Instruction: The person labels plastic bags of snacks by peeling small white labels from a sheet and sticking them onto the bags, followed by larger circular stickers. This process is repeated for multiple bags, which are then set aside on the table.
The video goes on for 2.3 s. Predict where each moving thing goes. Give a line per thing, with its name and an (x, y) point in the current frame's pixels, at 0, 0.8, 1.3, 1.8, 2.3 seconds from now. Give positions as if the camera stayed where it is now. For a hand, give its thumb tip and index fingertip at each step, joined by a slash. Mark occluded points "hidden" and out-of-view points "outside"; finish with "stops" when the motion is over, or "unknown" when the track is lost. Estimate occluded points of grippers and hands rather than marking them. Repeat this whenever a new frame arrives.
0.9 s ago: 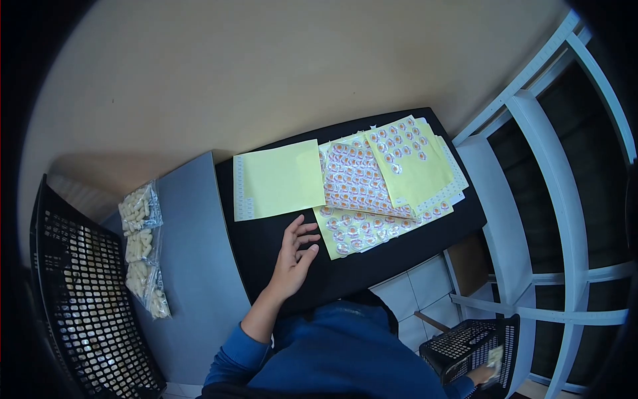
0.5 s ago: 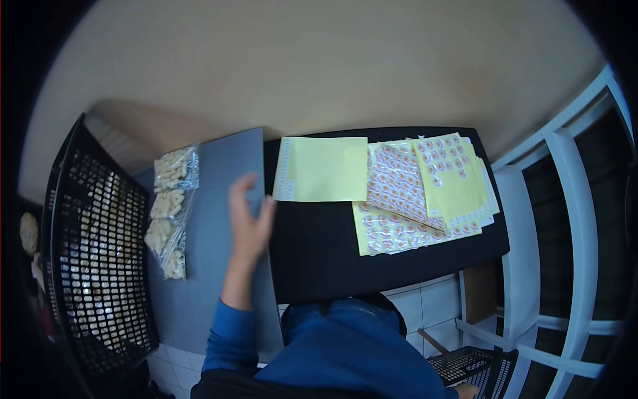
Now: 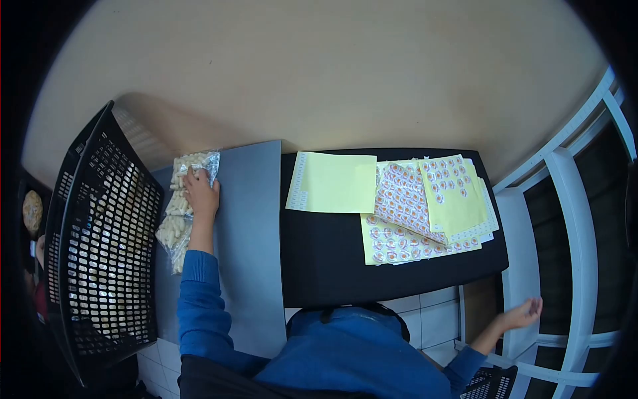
clear plastic bag of pale snacks: (196, 168) (332, 239) (366, 201) (373, 205) (367, 209)
left hand: (214, 180)/(201, 172) (320, 196)/(325, 189) (365, 197)/(359, 181) (369, 207)/(355, 183) (363, 203)/(345, 172)
right hand: (531, 302)/(539, 301) (351, 244)/(336, 198) (363, 213)/(379, 198) (386, 208)/(390, 202) (378, 203)/(385, 198)

